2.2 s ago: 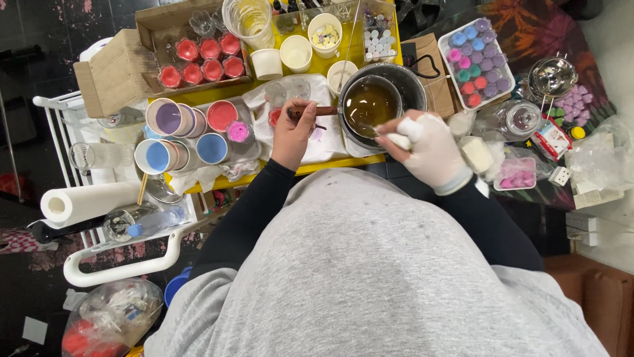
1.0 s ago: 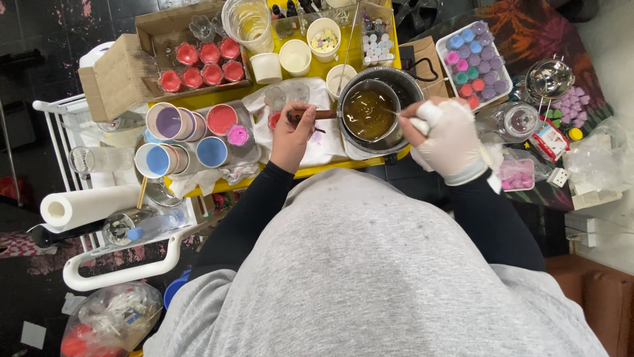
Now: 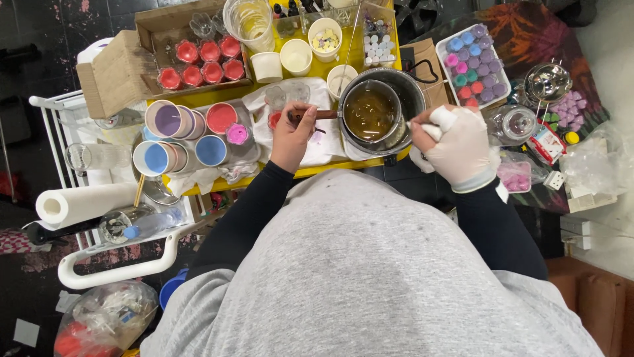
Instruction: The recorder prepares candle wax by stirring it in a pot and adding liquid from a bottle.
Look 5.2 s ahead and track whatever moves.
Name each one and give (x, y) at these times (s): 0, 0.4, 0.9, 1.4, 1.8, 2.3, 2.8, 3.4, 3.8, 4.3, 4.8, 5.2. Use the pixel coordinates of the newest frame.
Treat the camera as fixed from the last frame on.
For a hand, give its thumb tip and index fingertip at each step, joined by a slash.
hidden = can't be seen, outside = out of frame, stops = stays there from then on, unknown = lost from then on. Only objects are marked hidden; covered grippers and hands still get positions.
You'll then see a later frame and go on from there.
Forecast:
metal stirrer with white handle: (418, 126) (407, 116) (405, 113) (407, 104) (401, 118) (400, 108) (410, 105) (399, 113) (399, 112) (408, 110) (399, 108) (398, 114)
right hand: (408, 124)/(415, 121) (398, 121)/(402, 117) (400, 116)/(406, 112) (410, 105)/(413, 103) (410, 110)/(410, 112) (407, 105)/(410, 102) (417, 108)/(419, 105) (410, 112)/(410, 108) (409, 110)/(410, 106) (413, 107)/(414, 103) (411, 103)/(413, 100) (407, 106)/(408, 102)

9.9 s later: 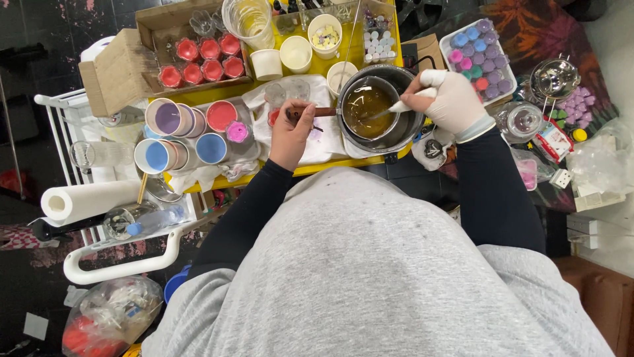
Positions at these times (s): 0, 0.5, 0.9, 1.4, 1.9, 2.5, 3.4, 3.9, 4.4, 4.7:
metal stirrer with white handle: (398, 107) (402, 95) (398, 105) (402, 89) (402, 99) (401, 98) (399, 93) (407, 94) (397, 94) (397, 89)
right hand: (405, 99)/(408, 95) (412, 88)/(416, 85) (406, 95)/(409, 92) (408, 85)/(410, 80) (410, 79)/(413, 79) stops

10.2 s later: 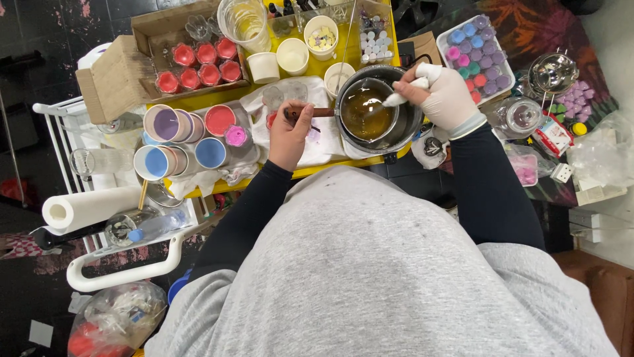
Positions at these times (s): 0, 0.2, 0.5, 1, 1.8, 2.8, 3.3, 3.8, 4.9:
metal stirrer with white handle: (393, 99) (399, 88) (402, 87) (394, 99) (404, 88) (395, 98) (393, 97) (393, 95) (392, 91)
small metal pot with wooden handle: (368, 109) (369, 109) (369, 107) (369, 108) (368, 106) (365, 108) (364, 107) (360, 96) (360, 96)
left hand: (310, 109)/(308, 108) (310, 108)/(307, 108) (310, 108)/(307, 109) (310, 108)/(308, 108) (309, 108)/(307, 109) (306, 105)/(304, 105) (305, 107)/(292, 96) (306, 121)/(269, 99) (264, 154)/(263, 149)
right hand: (400, 84)/(402, 83) (407, 77)/(408, 77) (407, 75)/(409, 77) (399, 85)/(403, 84) (407, 78)/(411, 78) (407, 101)/(414, 69) (404, 96)/(411, 64) (405, 97)/(419, 52) outside

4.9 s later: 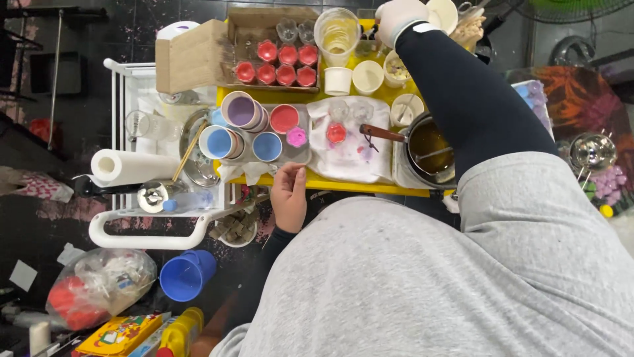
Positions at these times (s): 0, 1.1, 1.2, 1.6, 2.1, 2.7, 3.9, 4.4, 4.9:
small dark bottle with red label: hidden (375, 56) (382, 91) (404, 158) (398, 176) (402, 173) (388, 153) (390, 138) (392, 134)
small bottle cap: hidden (371, 61) (376, 96) (392, 157) hidden hidden (453, 166) (441, 167) (436, 165)
left hand: (302, 172)/(302, 167) (301, 160)/(302, 154) (317, 158)/(318, 150) (386, 166)/(393, 163) (390, 166)/(396, 184) (397, 162)/(386, 190) (387, 160)/(385, 145) (392, 143)/(393, 133) (389, 136)/(396, 129)
right hand: (378, 31)/(378, 20) (388, 48)/(390, 44) (392, 85)/(396, 77) (409, 166)/(413, 153) (409, 175)/(415, 171) (403, 187)/(422, 166) (456, 170)/(462, 160) (440, 173)/(447, 161) (435, 173)/(441, 162)

